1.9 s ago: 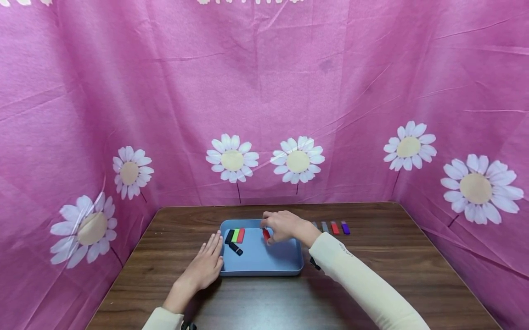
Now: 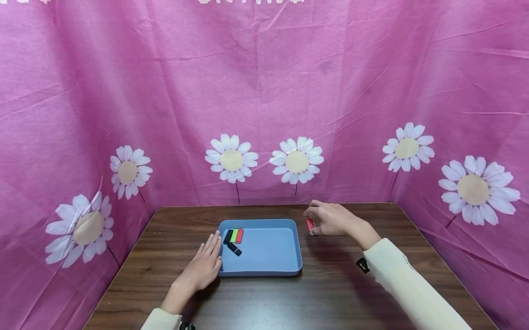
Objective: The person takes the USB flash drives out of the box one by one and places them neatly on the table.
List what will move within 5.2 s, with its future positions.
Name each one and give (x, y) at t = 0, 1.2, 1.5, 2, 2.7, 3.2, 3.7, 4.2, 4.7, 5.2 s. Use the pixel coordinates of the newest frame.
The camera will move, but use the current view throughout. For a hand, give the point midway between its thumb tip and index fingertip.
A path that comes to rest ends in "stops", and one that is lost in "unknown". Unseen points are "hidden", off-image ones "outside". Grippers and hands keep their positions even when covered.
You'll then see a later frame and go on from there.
red USB flash drive: (311, 225) (337, 225) (343, 225) (352, 225) (359, 224) (359, 226) (356, 227) stops
right hand: (314, 228) (342, 228) (347, 226) (358, 227) (365, 227) stops

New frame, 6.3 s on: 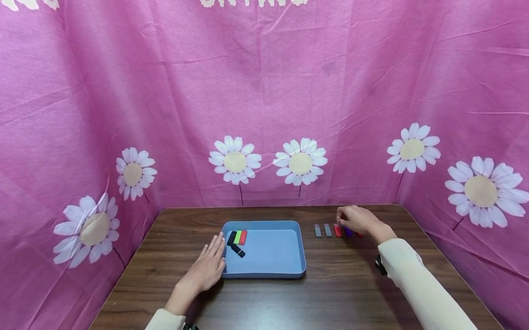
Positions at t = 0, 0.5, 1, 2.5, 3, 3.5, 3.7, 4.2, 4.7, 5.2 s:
black USB flash drive: (238, 250) (238, 250) (238, 250) (238, 250) (238, 250) (238, 250) (238, 250) (236, 251) (241, 253) (249, 247)
right hand: (345, 224) (324, 222) (307, 223) (259, 235) (248, 238) (241, 247) (241, 251) (244, 254) (250, 254) (256, 240)

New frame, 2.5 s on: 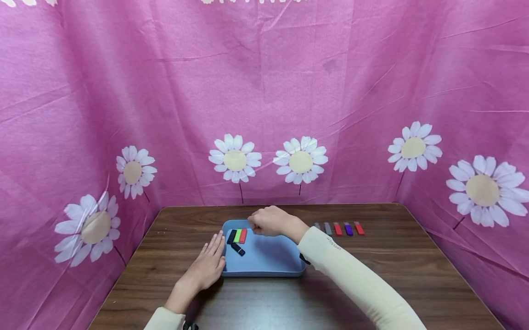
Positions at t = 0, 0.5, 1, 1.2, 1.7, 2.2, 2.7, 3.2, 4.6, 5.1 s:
black USB flash drive: (238, 249) (238, 249) (238, 249) (238, 249) (236, 250) (241, 251) (250, 246) (249, 248) (257, 239) (259, 238)
right hand: (260, 234) (248, 237) (241, 246) (242, 249) (244, 253) (250, 253) (256, 239) (251, 243) (259, 244) (262, 243)

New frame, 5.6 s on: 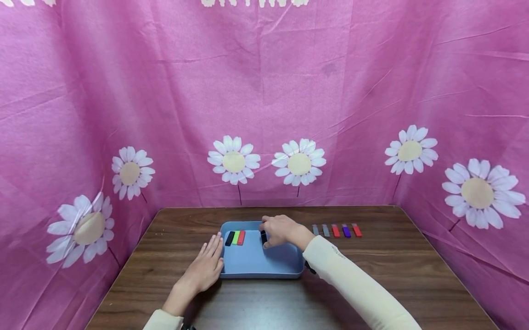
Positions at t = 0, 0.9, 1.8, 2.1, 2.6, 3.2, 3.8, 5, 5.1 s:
black USB flash drive: (264, 237) (281, 235) (298, 235) (305, 237) (315, 240) (320, 243) (321, 251) (322, 256) (322, 256)
right hand: (267, 243) (283, 239) (301, 238) (308, 239) (318, 242) (323, 245) (324, 253) (326, 259) (325, 259)

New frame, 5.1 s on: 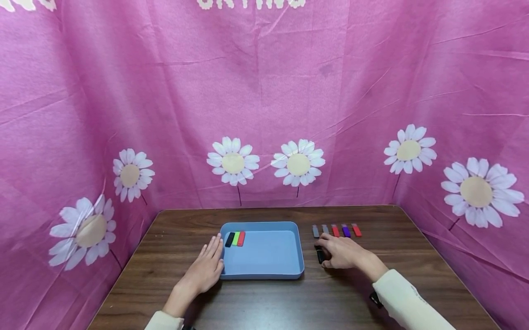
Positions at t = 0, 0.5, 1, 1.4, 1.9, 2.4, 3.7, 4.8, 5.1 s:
right hand: (325, 259) (325, 257) (320, 248) (306, 243) (287, 239) (273, 236) (249, 236) (244, 243) (246, 244)

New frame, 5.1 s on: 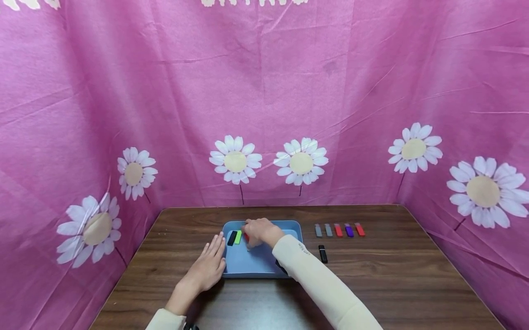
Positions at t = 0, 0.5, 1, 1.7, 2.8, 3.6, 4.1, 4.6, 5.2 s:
red USB flash drive: (246, 237) (246, 238) (246, 240) (248, 239) (268, 236) (284, 235) (295, 237) (306, 238) (322, 240)
right hand: (249, 243) (248, 246) (250, 247) (250, 247) (271, 244) (287, 241) (299, 242) (310, 241) (326, 243)

